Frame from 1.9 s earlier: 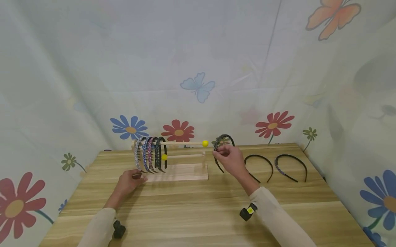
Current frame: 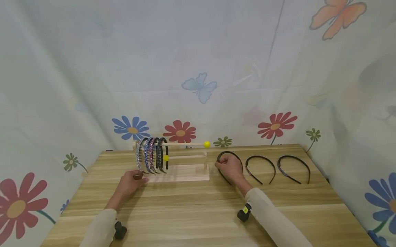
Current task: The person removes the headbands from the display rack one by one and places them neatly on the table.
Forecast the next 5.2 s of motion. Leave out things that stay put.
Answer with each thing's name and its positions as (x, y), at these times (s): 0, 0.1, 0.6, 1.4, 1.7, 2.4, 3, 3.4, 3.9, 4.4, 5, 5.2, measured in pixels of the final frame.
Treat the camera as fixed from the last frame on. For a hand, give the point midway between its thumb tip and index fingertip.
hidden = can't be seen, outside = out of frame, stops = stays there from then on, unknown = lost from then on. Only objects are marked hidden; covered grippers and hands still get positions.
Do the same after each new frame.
dark rhinestone headband: (161, 153) (161, 153) (161, 153) (161, 153) (161, 153) (161, 153) (161, 153) (161, 153) (161, 153) (162, 151) (167, 146) (170, 144)
right hand: (213, 163) (212, 163) (210, 164) (211, 164) (214, 156) (205, 152) (177, 158) (163, 159) (157, 159) (157, 160) (163, 156) (166, 154)

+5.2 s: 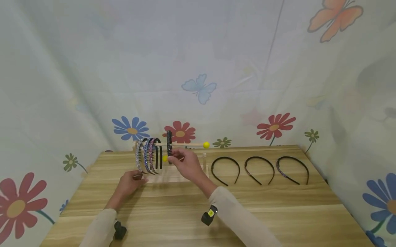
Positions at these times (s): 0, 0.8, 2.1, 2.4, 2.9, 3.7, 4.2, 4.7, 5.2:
dark rhinestone headband: (170, 145) (180, 138) (207, 131) (217, 131) (240, 134) (272, 152) (290, 169) (305, 181) (314, 192)
right hand: (166, 154) (176, 148) (200, 138) (209, 138) (227, 141) (257, 155) (275, 169) (287, 180) (295, 189)

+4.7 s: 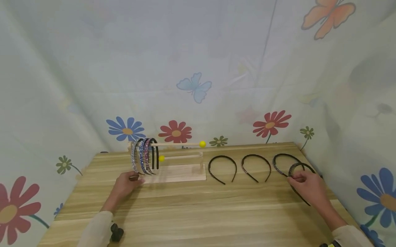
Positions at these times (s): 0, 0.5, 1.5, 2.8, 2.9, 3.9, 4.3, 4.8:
dark rhinestone headband: (301, 178) (310, 189) (313, 199) stops
right hand: (283, 177) (291, 186) (291, 191) (256, 157) (252, 156) (194, 152) (170, 157) (150, 157)

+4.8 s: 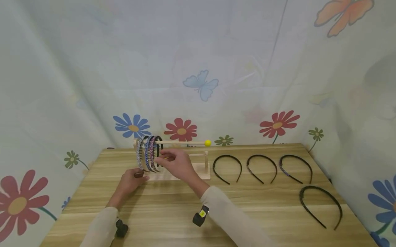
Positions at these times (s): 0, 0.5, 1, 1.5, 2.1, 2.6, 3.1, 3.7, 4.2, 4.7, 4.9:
pink rhinestone headband: (155, 151) (155, 151) (155, 149) (160, 148) (171, 143) (175, 138) (180, 134) (195, 131) (208, 130) (224, 133) (234, 135)
right hand: (155, 155) (149, 157) (149, 159) (155, 157) (166, 152) (171, 148) (175, 145) (187, 142) (198, 140) (213, 141) (222, 143)

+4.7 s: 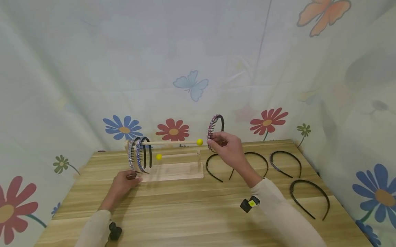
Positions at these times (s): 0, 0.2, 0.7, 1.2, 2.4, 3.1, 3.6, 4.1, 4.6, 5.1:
pink rhinestone headband: (215, 131) (225, 133) (244, 144) (259, 159) (269, 187) (270, 193) (269, 196) stops
right hand: (205, 140) (213, 141) (230, 150) (243, 164) (251, 188) (250, 191) (247, 193) (245, 195) (248, 183) (223, 167)

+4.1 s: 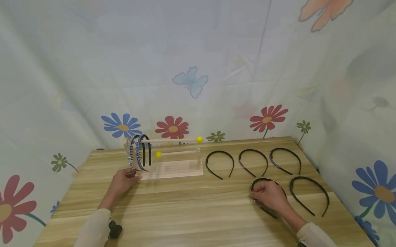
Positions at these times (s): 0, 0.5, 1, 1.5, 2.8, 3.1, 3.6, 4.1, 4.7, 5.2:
blue rhinestone headband: (142, 151) (142, 151) (142, 151) (142, 151) (142, 151) (142, 151) (142, 149) (147, 144) (155, 140) (162, 136)
right hand: (245, 192) (248, 180) (223, 164) (187, 162) (138, 155) (135, 156) (136, 157) (143, 153) (152, 150) (157, 145)

